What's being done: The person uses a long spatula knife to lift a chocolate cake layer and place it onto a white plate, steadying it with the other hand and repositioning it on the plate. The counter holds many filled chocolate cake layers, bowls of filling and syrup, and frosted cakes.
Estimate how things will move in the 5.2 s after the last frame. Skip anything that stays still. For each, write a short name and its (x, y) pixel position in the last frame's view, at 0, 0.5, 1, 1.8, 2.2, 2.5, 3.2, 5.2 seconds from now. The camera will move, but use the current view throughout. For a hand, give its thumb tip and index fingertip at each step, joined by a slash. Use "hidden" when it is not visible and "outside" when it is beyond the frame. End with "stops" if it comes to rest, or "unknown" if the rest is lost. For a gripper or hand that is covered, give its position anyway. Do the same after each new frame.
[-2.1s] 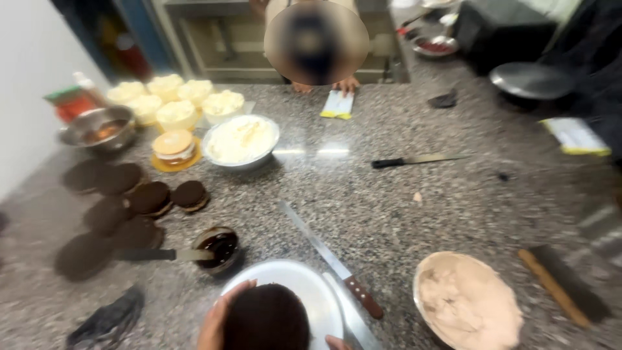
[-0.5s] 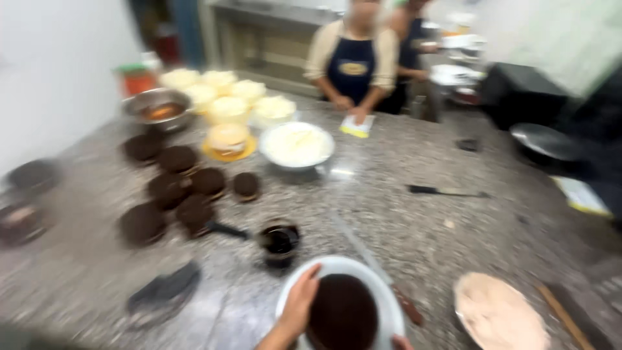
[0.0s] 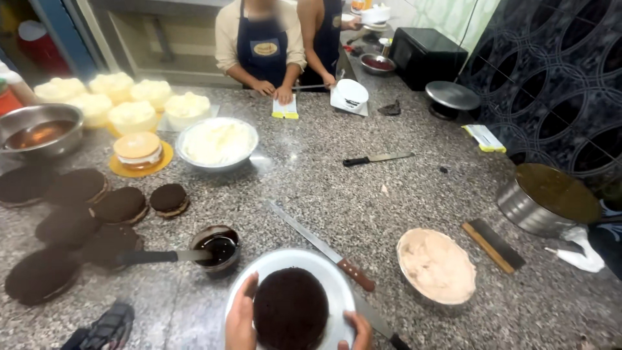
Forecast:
left hand: (243, 298)/(253, 278) (243, 300)/(253, 279) (246, 299)/(253, 279) (252, 296)/(257, 279) (252, 293)/(256, 274) (247, 287)/(262, 270) (276, 285)/(274, 261) (235, 303)/(236, 285)
right hand: (342, 340)/(356, 313) (342, 343)/(352, 314) (341, 343)/(352, 314) (341, 336)/(354, 309) (341, 337)/(355, 310) outside/(355, 319) (334, 345)/(351, 315) (374, 309)/(390, 293)

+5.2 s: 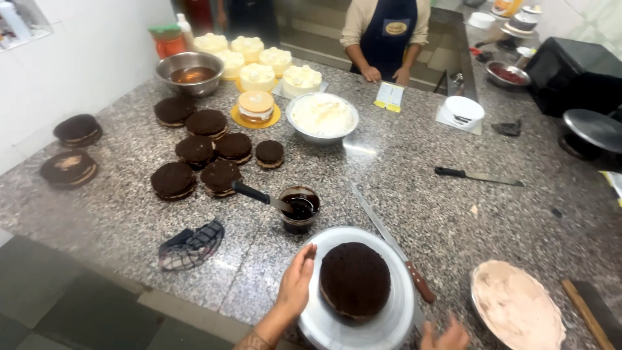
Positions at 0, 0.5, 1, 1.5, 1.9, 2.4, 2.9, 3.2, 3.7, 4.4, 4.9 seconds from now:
long spatula knife with black handle: (420, 321) (425, 321) (448, 315) (375, 268) (320, 290) (356, 241) (344, 247) (381, 249) (424, 276) (433, 317) (431, 311)
left hand: (310, 259)/(312, 245) (313, 259)/(315, 243) (262, 239)/(296, 229) (299, 235)/(368, 245) (284, 237)/(343, 229) (237, 276)/(253, 258) (307, 329)/(314, 329) (304, 319)/(311, 319) (294, 309)/(301, 315) (335, 231)/(339, 215) (323, 217)/(375, 227)
right hand: (427, 325)/(450, 318) (421, 337)/(434, 324) outside (401, 306)/(404, 305) (348, 327)/(354, 331) (401, 331)/(396, 313) (397, 343)/(390, 312) outside/(402, 322) outside/(418, 345) outside outside

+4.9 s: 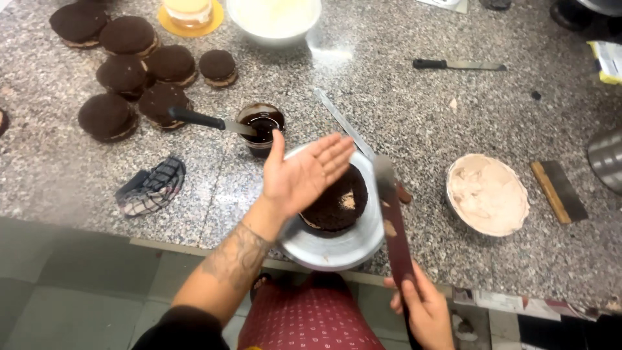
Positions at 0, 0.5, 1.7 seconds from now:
long spatula knife with black handle: (396, 233) (334, 215) (377, 192)
left hand: (275, 129)/(338, 132) (273, 149)/(334, 148) (169, 164)/(129, 180)
right hand: (410, 279)/(412, 255) (354, 270)/(359, 234) (387, 257)/(391, 228)

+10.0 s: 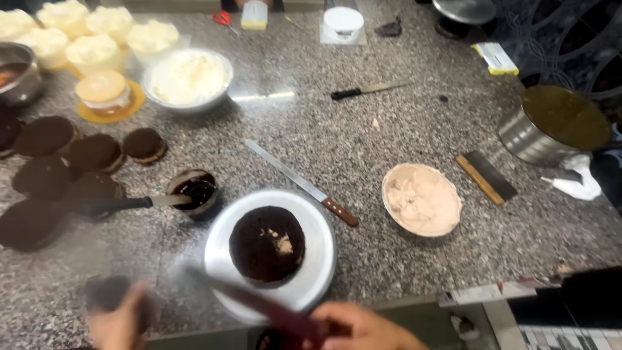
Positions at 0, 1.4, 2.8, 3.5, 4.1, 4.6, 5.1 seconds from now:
round chocolate layer cake: (266, 244) (266, 244) (247, 245) (279, 236) (292, 248) stops
white round turntable plate: (269, 255) (279, 246) (245, 255) (252, 247) (284, 259) (283, 256) (274, 263)
long spatula knife with black handle: (262, 307) (423, 240) (318, 281) (337, 290) (407, 281) (397, 271) (389, 278)
dark checked cloth: (119, 297) (187, 291) stops
left hand: (150, 309)/(113, 305) (300, 332)/(295, 321) (257, 293)/(263, 290) (256, 293)/(263, 289) outside/(331, 348) outside/(310, 329) (276, 320)/(283, 316)
right hand: outside/(319, 344) (409, 284)/(407, 280) (330, 304)/(331, 307) (362, 324)/(371, 335) (425, 321)/(424, 329) (406, 310)/(405, 317) (401, 315)/(400, 322)

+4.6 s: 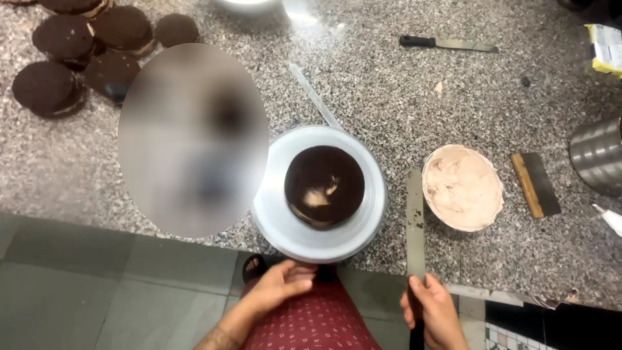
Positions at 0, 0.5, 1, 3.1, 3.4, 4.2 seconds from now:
long spatula knife with black handle: (416, 241) (406, 245) (401, 243) (441, 273) (427, 251) (398, 238)
left hand: (311, 285)/(313, 265) (286, 248)/(292, 246) (291, 244)/(292, 240) (269, 156)/(274, 160) (306, 250)/(309, 248) (282, 239)/(289, 239)
right hand: (413, 279)/(409, 284) (406, 281)/(402, 286) (406, 280)/(405, 286) (431, 299)/(426, 293) (423, 277)/(419, 283) (402, 274)/(401, 277)

